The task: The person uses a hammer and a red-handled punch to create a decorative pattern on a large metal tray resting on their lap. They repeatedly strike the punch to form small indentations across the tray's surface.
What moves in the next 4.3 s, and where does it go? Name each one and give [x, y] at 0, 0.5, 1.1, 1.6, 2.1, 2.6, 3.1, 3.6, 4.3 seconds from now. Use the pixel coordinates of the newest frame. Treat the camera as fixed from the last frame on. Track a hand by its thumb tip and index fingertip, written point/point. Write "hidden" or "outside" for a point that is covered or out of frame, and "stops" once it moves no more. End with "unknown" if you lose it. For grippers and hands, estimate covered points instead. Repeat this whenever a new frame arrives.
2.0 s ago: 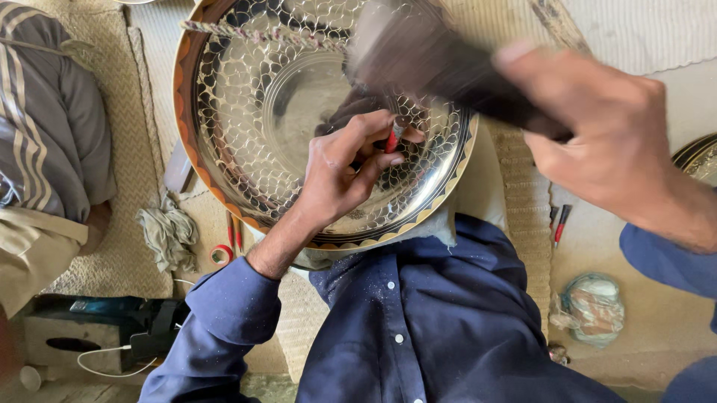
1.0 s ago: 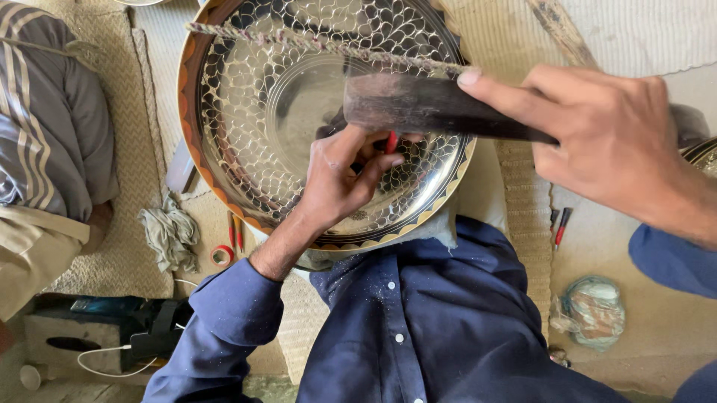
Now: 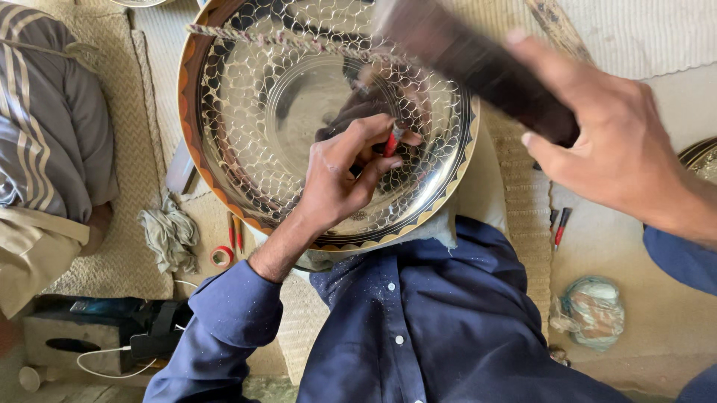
dark wooden mallet: [499, 81] [497, 88] [512, 124] [512, 72] [509, 102] [508, 72] [508, 106] [522, 103] [537, 132]
red-handled metal punch: [393, 140] [394, 142] [393, 145] [392, 129] [393, 137] [395, 130] [393, 138] [395, 136] [395, 162]
left hand: [393, 159]/[389, 121] [394, 161]/[387, 122] [396, 161]/[393, 134] [400, 148]/[388, 112] [402, 148]/[391, 120] [402, 148]/[392, 117] [400, 149]/[392, 123] [396, 150]/[394, 116] [403, 187]/[397, 145]
right hand: [537, 126]/[504, 51] [528, 136]/[505, 60] [547, 136]/[492, 87] [571, 104]/[543, 37] [548, 100]/[493, 46] [546, 116]/[509, 37] [549, 127]/[521, 47] [572, 142]/[529, 71] [492, 177]/[532, 134]

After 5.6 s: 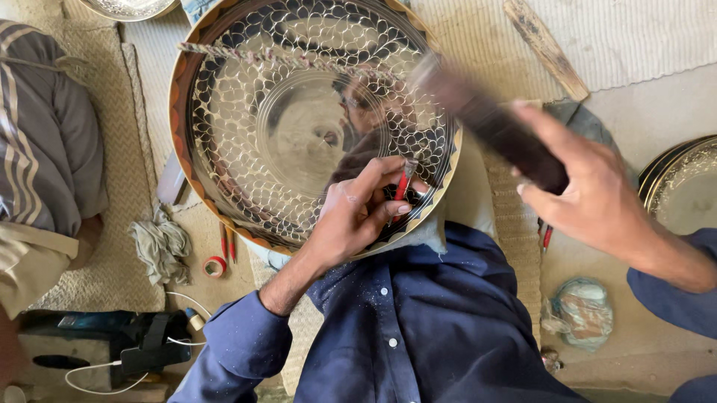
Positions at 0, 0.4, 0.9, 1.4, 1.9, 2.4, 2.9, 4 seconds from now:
dark wooden mallet: [510, 137] [502, 158] [512, 135] [513, 165] [493, 166] [499, 153] [499, 148] [488, 90]
red-handled metal punch: [403, 184] [404, 185] [402, 186] [400, 186] [397, 182] [392, 170] [388, 172] [394, 174]
left hand: [401, 206]/[403, 162] [401, 202]/[407, 160] [402, 205]/[406, 163] [398, 206]/[401, 172] [402, 198]/[401, 161] [406, 195]/[387, 145] [405, 194]/[384, 151] [407, 194]/[391, 150]
right hand: [519, 185]/[514, 103] [533, 188]/[500, 126] [524, 185]/[516, 106] [556, 193]/[496, 138] [525, 195]/[487, 135] [525, 187]/[508, 120] [537, 178]/[493, 114] [528, 138]/[487, 34]

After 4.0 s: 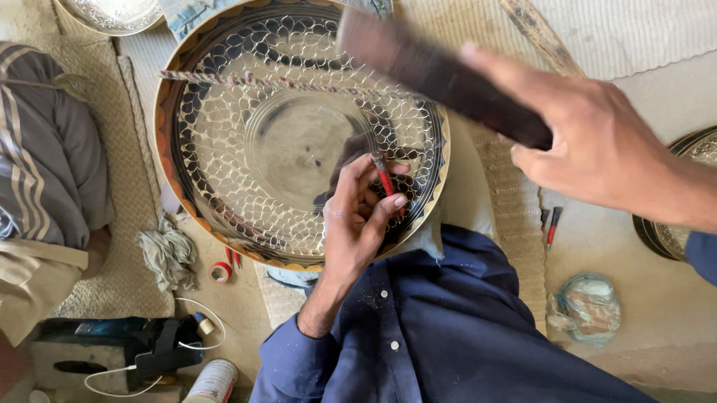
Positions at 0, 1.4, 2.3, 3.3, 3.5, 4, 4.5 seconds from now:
dark wooden mallet: [470, 92] [483, 83] [509, 143] [484, 121] [487, 140] [484, 118] [486, 104]
right hand: [516, 138]/[464, 36] [523, 150]/[491, 34] [561, 160]/[467, 122] [528, 168]/[490, 82] [523, 162]/[467, 102] [527, 165]/[485, 80] [518, 161]/[488, 60]

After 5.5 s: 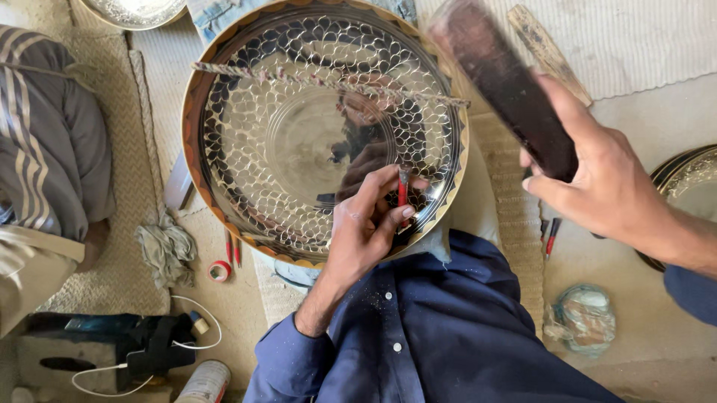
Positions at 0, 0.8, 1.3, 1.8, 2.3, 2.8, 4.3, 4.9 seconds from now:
dark wooden mallet: [518, 101] [505, 138] [494, 130] [503, 159] [510, 163] [496, 136] [538, 160] [550, 105]
red-handled metal punch: [403, 190] [401, 189] [401, 189] [402, 191] [402, 192] [401, 191] [361, 176] [387, 180]
left hand: [405, 209]/[400, 169] [407, 208]/[395, 169] [406, 208]/[395, 168] [407, 210]/[398, 171] [407, 208]/[400, 169] [405, 207]/[401, 168] [377, 192]/[351, 155] [404, 199]/[379, 161]
right hand: [529, 178]/[529, 66] [551, 168]/[511, 102] [529, 180]/[494, 106] [553, 178]/[479, 133] [560, 182]/[500, 135] [534, 187]/[502, 97] [465, 196]/[484, 184] [530, 198]/[577, 130]

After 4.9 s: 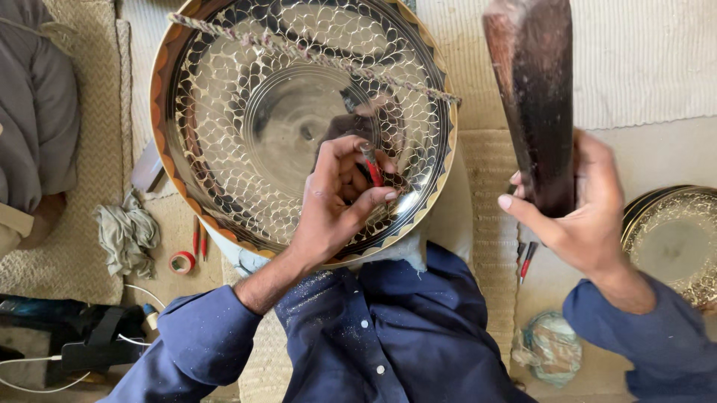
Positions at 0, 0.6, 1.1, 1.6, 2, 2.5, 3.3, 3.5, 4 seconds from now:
dark wooden mallet: [540, 110] [614, 75] [468, 101] [471, 73] [482, 122] [477, 90] [496, 135] stops
red-handled metal punch: [372, 168] [378, 168] [379, 167] [381, 165] [383, 166] [386, 166] stops
left hand: [387, 190]/[366, 147] [390, 188]/[372, 146] [391, 185]/[372, 144] [389, 185]/[374, 143] [390, 186]/[375, 145] [393, 185]/[382, 137] [392, 189]/[388, 145] stops
right hand: [513, 201]/[563, 138] [534, 125]/[565, 81] [522, 138]/[469, 68] [500, 137]/[472, 28] [529, 150]/[460, 83] [504, 156]/[487, 48] [530, 150]/[478, 101] [532, 157]/[469, 109] [537, 152]/[474, 103]

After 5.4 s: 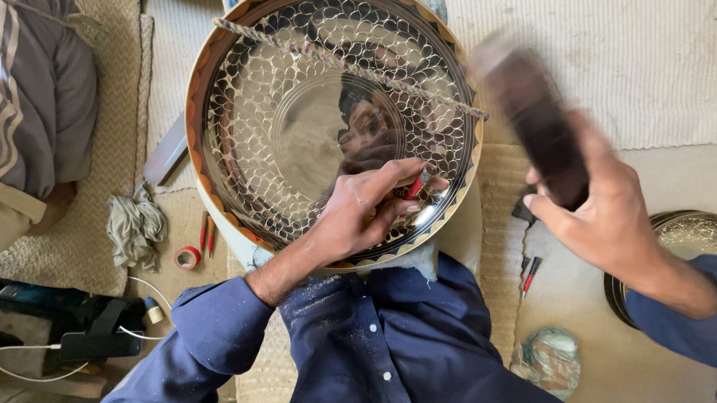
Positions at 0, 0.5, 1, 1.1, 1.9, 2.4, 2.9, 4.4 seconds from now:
dark wooden mallet: [540, 129] [572, 100] [576, 93] [510, 173] [524, 186] [523, 202] [525, 207] [502, 189]
red-handled metal punch: [417, 185] [419, 187] [419, 189] [415, 193] [411, 198] [413, 208] [415, 185] [422, 199]
left hand: [411, 204]/[420, 165] [411, 209]/[422, 164] [415, 208]/[424, 167] [415, 210]/[427, 173] [407, 209]/[422, 182] [409, 214]/[420, 192] [413, 209]/[426, 161] [414, 218]/[434, 178]
right hand: [531, 195]/[554, 105] [531, 187]/[585, 91] [535, 178]/[585, 84] [549, 187]/[503, 135] [566, 203]/[517, 151] [561, 218]/[512, 176] [462, 241]/[490, 227] [526, 222]/[535, 165]

